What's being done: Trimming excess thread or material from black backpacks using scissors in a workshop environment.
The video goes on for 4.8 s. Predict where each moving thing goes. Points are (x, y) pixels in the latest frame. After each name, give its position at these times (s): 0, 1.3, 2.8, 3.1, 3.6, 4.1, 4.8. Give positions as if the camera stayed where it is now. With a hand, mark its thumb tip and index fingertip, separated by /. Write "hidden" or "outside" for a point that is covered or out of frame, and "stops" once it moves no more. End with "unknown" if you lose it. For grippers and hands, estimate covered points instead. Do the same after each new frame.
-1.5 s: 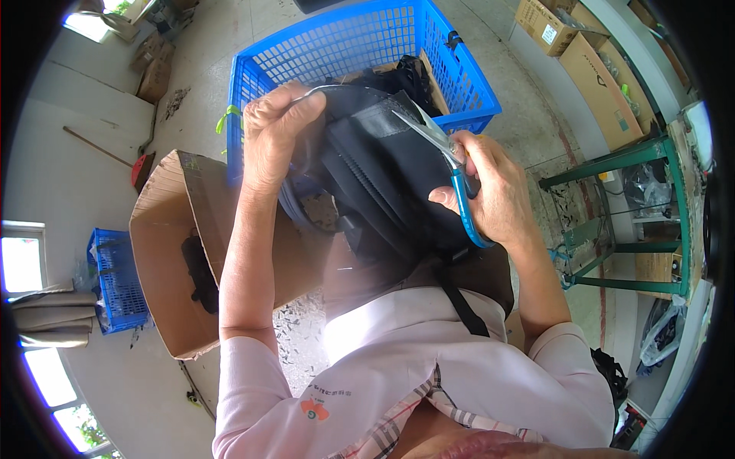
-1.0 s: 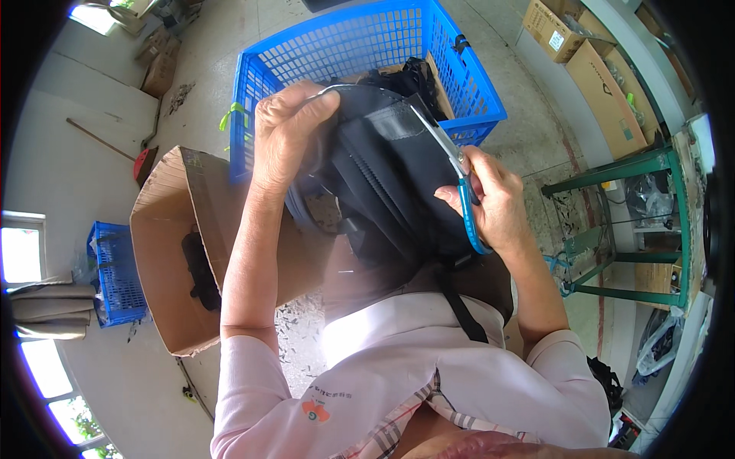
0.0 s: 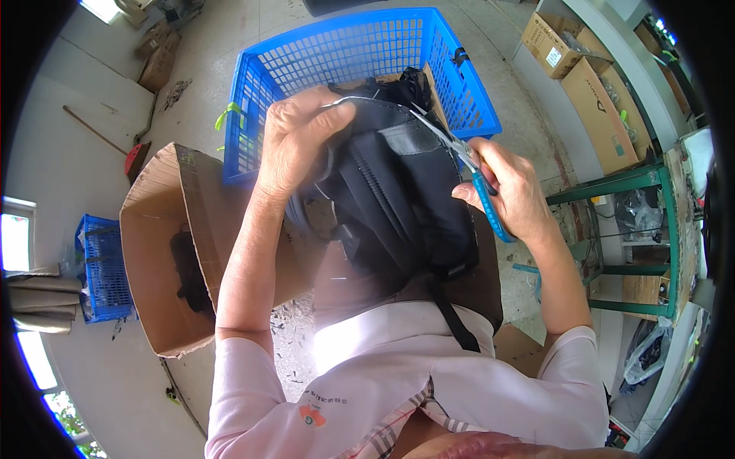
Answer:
scissors with blue and yellow handles: (471, 165) (535, 196) (546, 193) (545, 205) (542, 214) (571, 195) (560, 203)
black backpack: (393, 195) (375, 140) (409, 242) (410, 250) (416, 254) (430, 245) (437, 241)
left hand: (349, 110)/(350, 111) (264, 105)/(265, 96) (382, 201)/(381, 169) (375, 207)/(375, 185) (389, 211)/(391, 190) (411, 195)/(414, 178) (414, 186)/(413, 171)
right hand: (453, 192)/(476, 157) (499, 206)/(508, 167) (534, 229)/(552, 182) (534, 237)/(549, 197) (530, 251)/(545, 203) (544, 229)/(552, 187) (541, 237)/(544, 189)

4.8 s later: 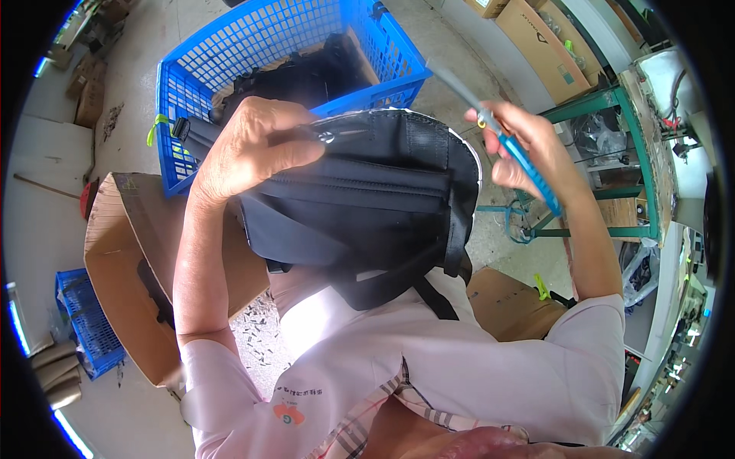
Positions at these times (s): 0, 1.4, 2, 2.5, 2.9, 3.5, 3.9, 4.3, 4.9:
scissors with blue and yellow handles: (496, 130) (467, 110) (492, 138) (476, 143) (475, 152) (448, 157) (426, 157) (404, 152) (381, 152)
black backpack: (358, 201) (359, 199) (360, 191) (353, 194) (348, 195) (334, 202) (320, 204) (310, 207) (302, 208)
left hand: (316, 148)/(316, 133) (260, 151)/(240, 121) (220, 127)/(218, 105) (215, 141)/(208, 120) (207, 157)/(199, 136) (203, 176)/(192, 158) (205, 183)/(193, 164) (205, 186)/(195, 163) (209, 190)/(197, 163)
right hand: (480, 172)/(475, 118) (445, 145)/(437, 112) (484, 184)/(482, 112) (471, 190)/(479, 137) (473, 200)/(475, 141) (446, 211)/(448, 147) (426, 205)/(429, 146) (405, 198)/(405, 140) (377, 197)/(382, 141)

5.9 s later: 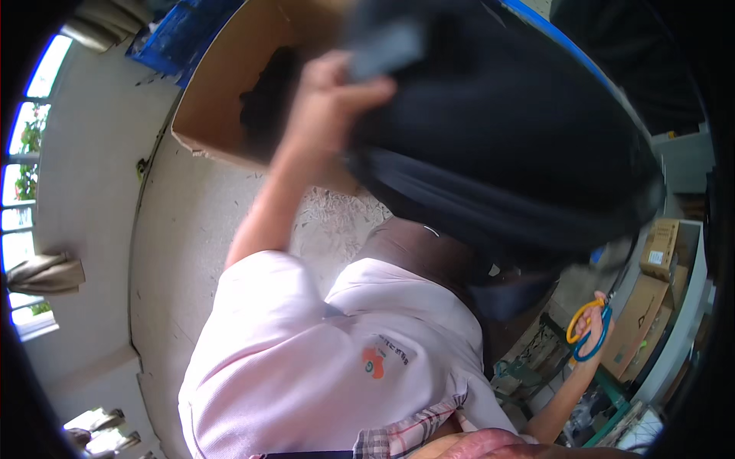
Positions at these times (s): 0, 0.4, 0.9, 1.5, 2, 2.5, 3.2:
scissors with blue and yellow handles: (599, 316) (567, 299) (554, 303) (554, 322) (556, 304) (574, 321) (563, 337)
black backpack: (494, 138) (174, 45) hidden hidden hidden hidden hidden
black backpack: hidden (528, 138) (528, 138) (503, 159) (546, 144) (555, 168) (573, 248)
left hand: (367, 92)/(364, 79) (64, 75)/(72, 70) (485, 97)/(484, 100) (484, 141)/(471, 139) (563, 55)/(555, 44) unknown
right hand: (601, 304)/(599, 292) (555, 294)/(562, 285) (545, 303)/(562, 300) (546, 313)/(564, 313) (551, 300)/(568, 296) (561, 308)/(577, 304) (549, 333)/(569, 324)

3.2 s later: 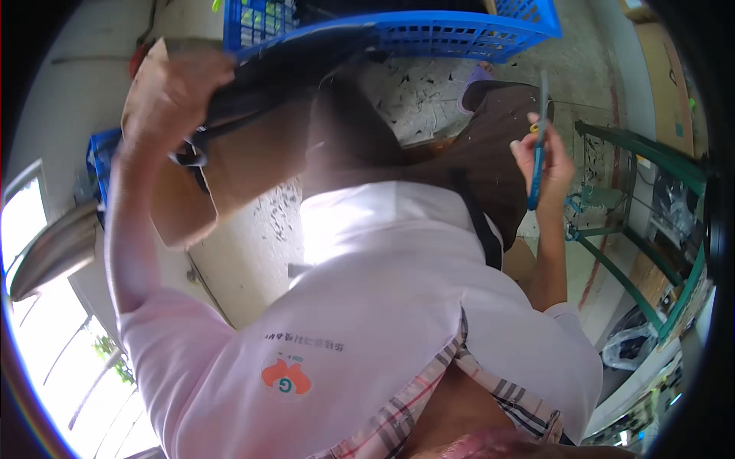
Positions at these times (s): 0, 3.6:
scissors with blue and yellow handles: (540, 135) (492, 227)
right hand: (514, 143)/(534, 115) (477, 268)/(478, 200)

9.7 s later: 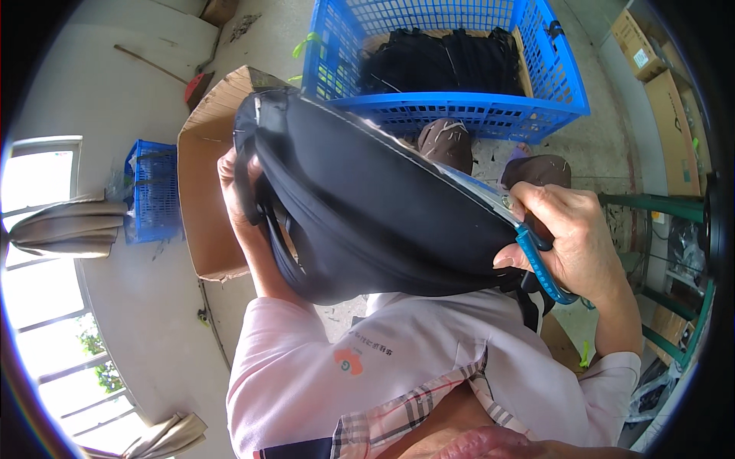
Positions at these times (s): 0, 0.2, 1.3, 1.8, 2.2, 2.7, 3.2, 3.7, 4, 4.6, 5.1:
scissors with blue and yellow handles: (517, 225) (512, 209) (506, 196) (531, 175) (550, 119) (567, 115) (594, 116) (629, 154) (687, 232) (698, 239) (652, 226)
black backpack: (373, 207) (375, 202) (381, 203) (388, 195) (419, 175) (432, 169) (450, 168) (498, 187) (541, 250) (588, 198) (526, 174)
left hand: (263, 157)/(262, 140) (270, 154)/(269, 131) (281, 150)/(281, 125) (284, 139)/(283, 120) (321, 105)/(312, 101) (350, 85)/(345, 88) (389, 79)/(386, 85) (464, 106)/(474, 89) (616, 215)/(619, 207) (498, 266)/(501, 172) (452, 110)/(501, 75)
right hand: (494, 268)/(519, 204) (487, 267)/(513, 181) (474, 255)/(507, 167) (491, 224)/(519, 155) (523, 180)/(555, 109) (545, 155)/(572, 113) (573, 152)/(597, 109) (607, 188)/(630, 142) (670, 262)/(673, 202) (679, 238)/(685, 209) (632, 245)/(636, 196)

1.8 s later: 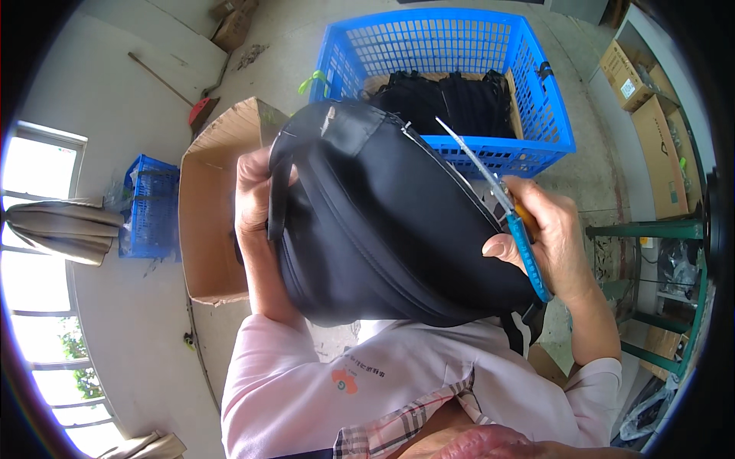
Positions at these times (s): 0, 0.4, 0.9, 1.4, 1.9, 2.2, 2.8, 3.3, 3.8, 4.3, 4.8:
scissors with blue and yellow handles: (509, 210) (525, 161) (542, 156) (567, 155) (602, 184) (665, 245) (679, 251) (628, 246) (634, 226) (634, 231) (635, 238)
black backpack: (385, 229) (413, 211) (424, 206) (440, 205) (480, 221) (523, 277) (565, 228) (505, 210) (527, 225) (522, 225) (518, 229)
left hand: (295, 173)/(295, 156) (332, 146)/(325, 142) (358, 131)/(353, 133) (392, 128)/(388, 133) (453, 153)/(461, 138) (590, 239)/(593, 232) (480, 288)/(484, 209) (443, 155)/(485, 125) (490, 167)/(532, 146) (485, 170)/(532, 151) (499, 181)/(539, 169)
right hand: (474, 252)/(500, 194) (500, 214)/(530, 152) (522, 192)/(547, 153) (547, 187)/(570, 148) (581, 217)/(602, 174) (648, 275)/(650, 222) (659, 254)/(665, 226) (608, 265)/(613, 222) (609, 261)/(638, 202) (613, 252)/(638, 214) (616, 259)/(638, 223)

